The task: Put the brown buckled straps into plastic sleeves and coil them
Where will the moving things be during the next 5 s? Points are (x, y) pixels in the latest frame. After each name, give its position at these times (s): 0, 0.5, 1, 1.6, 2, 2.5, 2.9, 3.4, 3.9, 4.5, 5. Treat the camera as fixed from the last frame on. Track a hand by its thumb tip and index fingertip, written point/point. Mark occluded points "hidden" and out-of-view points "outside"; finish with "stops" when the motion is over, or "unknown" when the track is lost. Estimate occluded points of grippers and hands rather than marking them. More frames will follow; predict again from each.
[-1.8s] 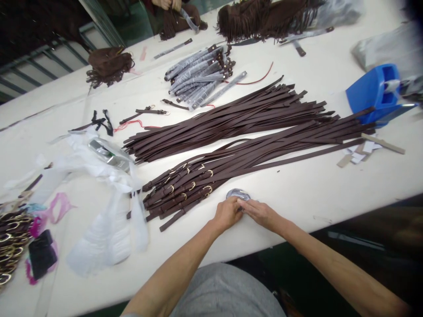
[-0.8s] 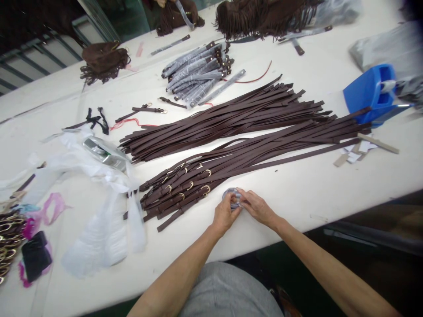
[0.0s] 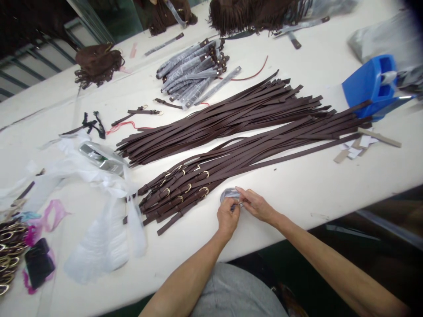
coiled strap in plastic sleeve: (231, 197) (235, 195) (235, 196) (238, 198) (235, 198) (210, 208) (197, 219) (196, 214) (201, 213) (208, 235) (206, 247)
left hand: (236, 206)/(240, 207) (238, 206)/(241, 210) (239, 206)/(240, 204) (240, 206)/(242, 202) (241, 202)/(241, 198) (228, 208)/(229, 201) (226, 221)/(228, 212) (224, 221)/(225, 208) (228, 217)/(233, 209) (216, 222)/(220, 211) (213, 229)/(211, 216)
right hand: (244, 201)/(236, 187) (244, 202)/(253, 188) (245, 204)/(253, 191) (251, 210)/(248, 199) (265, 208)/(259, 203) (260, 220)/(260, 220) (232, 225)/(238, 232) (226, 214)/(233, 223) (232, 220)/(239, 213) (228, 222)/(239, 213) (221, 229)/(224, 221)

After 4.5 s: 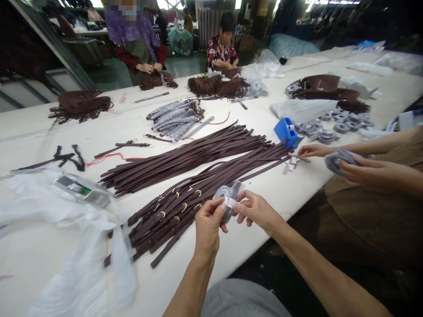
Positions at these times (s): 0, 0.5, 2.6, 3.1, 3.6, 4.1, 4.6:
coiled strap in plastic sleeve: (227, 201) (227, 208) (255, 179) (268, 137) (266, 110) hidden hidden
left hand: (226, 206)/(225, 203) (224, 212)/(219, 210) unknown
right hand: (232, 205)/(237, 204) (228, 212)/(227, 212) (254, 183)/(253, 187) (269, 142)/(266, 142) unknown

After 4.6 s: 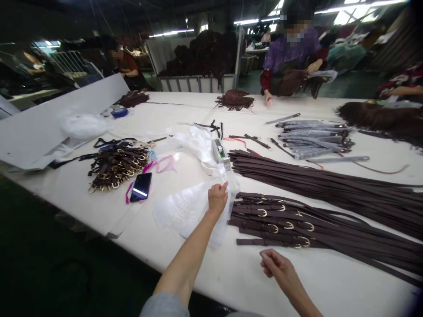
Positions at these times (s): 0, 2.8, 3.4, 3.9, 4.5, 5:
long clear plastic sleeve: (221, 211) (241, 258) (231, 238) (223, 251) (222, 261) (225, 267)
brown buckled strap: hidden hidden (339, 232) (340, 246) (337, 243) (370, 270)
left hand: (225, 193)/(225, 185) (186, 268)/(189, 251) (243, 218)/(240, 219) (237, 223)/(232, 226) (238, 236)/(236, 241) (245, 249)/(248, 252)
right hand: (262, 254)/(260, 258) (253, 246)/(258, 257) (276, 215)/(275, 213) (279, 221)/(275, 222) (324, 243)/(308, 229) (355, 273)/(332, 245)

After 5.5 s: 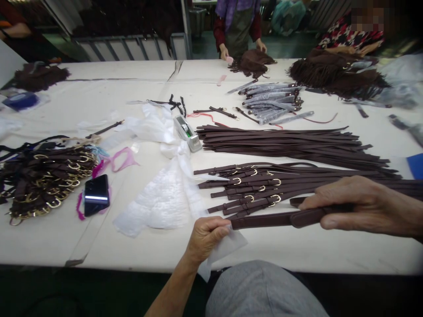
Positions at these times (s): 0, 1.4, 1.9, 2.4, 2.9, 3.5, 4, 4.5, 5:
long clear plastic sleeve: (215, 254) (222, 252) (231, 251) (234, 251) (233, 254) (233, 260) (228, 257) (232, 252) (234, 249)
brown buckled strap: (327, 212) (319, 215) (307, 217) (303, 221) (294, 219) (299, 227) (295, 222) (294, 212) (295, 216)
left hand: (229, 228)/(233, 226) (241, 227)/(243, 226) (251, 224)/(253, 223) (252, 231)/(254, 231) (257, 229)/(261, 233) (252, 240)/(249, 231) (244, 221)/(241, 227) (245, 233)/(246, 235) (261, 254)/(249, 222)
right hand: (321, 224)/(300, 210) (311, 227)/(295, 220) (292, 222)/(292, 228) (285, 225)/(289, 231) (275, 232)/(272, 234) (281, 230)/(285, 232) (280, 228)/(269, 222) (275, 209)/(283, 212) (272, 224)/(275, 223)

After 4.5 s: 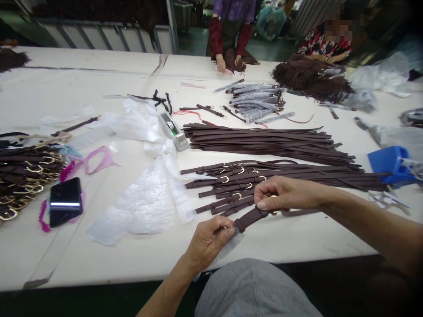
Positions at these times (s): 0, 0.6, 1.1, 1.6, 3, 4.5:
long clear plastic sleeve: (218, 254) (220, 249) (235, 240) hidden (224, 228) (164, 272)
brown buckled strap: (278, 208) (277, 212) (265, 226) hidden (259, 210) (203, 192)
left hand: (231, 232)/(232, 234) (247, 253)/(235, 221) (258, 260)/(253, 239) (245, 218)/(242, 204) (244, 239)/(239, 216) (202, 224)/(199, 202)
right hand: (260, 207)/(267, 208) (257, 222)/(259, 220) (245, 238)/(246, 236) unknown

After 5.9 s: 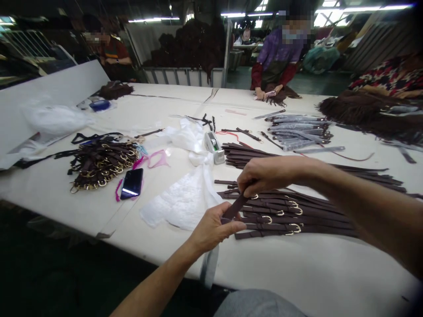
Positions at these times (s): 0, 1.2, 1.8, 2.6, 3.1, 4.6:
long clear plastic sleeve: (210, 262) (205, 260) (203, 252) (199, 241) hidden hidden
brown buckled strap: (228, 216) (205, 249) (203, 252) (199, 241) hidden hidden
left hand: (245, 225)/(237, 222) (214, 189)/(208, 177) (196, 178)/(203, 170) (186, 116)/(188, 119) unknown
right hand: (250, 197)/(249, 200) (208, 217)/(202, 209) (197, 194)/(192, 207) (181, 154)/(174, 170) unknown

